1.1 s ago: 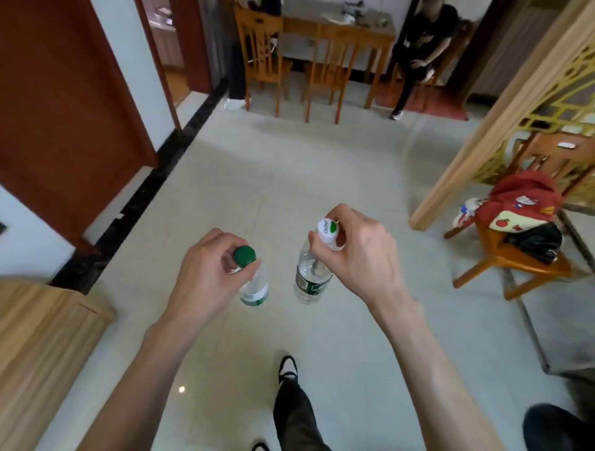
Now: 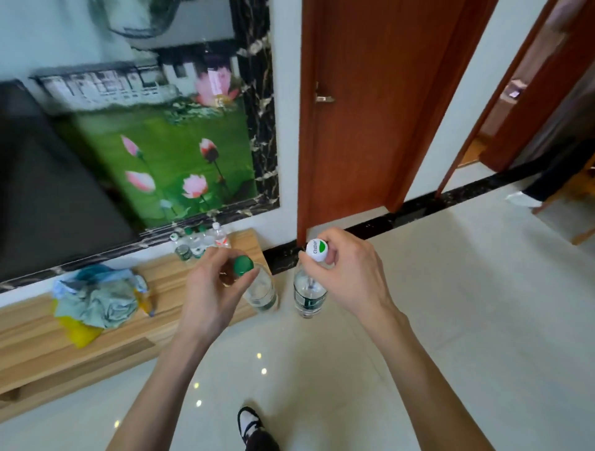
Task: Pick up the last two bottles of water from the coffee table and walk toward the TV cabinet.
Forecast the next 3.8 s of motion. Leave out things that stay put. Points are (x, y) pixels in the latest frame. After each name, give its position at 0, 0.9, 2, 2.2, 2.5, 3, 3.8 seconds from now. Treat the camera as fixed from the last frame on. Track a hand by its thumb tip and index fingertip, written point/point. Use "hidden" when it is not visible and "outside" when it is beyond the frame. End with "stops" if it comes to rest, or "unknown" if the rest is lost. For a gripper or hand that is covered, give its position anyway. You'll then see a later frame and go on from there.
small water bottle with green cap: (257, 285) (210, 197) (230, 215) (231, 216) (230, 220) stops
water bottle with white cap: (311, 282) (233, 182) (244, 211) (242, 214) (241, 217) stops
left hand: (255, 272)/(247, 263) (214, 191)/(210, 184) (232, 216)/(228, 212) (233, 217)/(230, 212) (231, 221)/(229, 217) stops
right hand: (303, 257)/(322, 255) (230, 172)/(237, 167) (242, 212)/(245, 207) (241, 216)/(243, 211) (241, 218)/(242, 213) stops

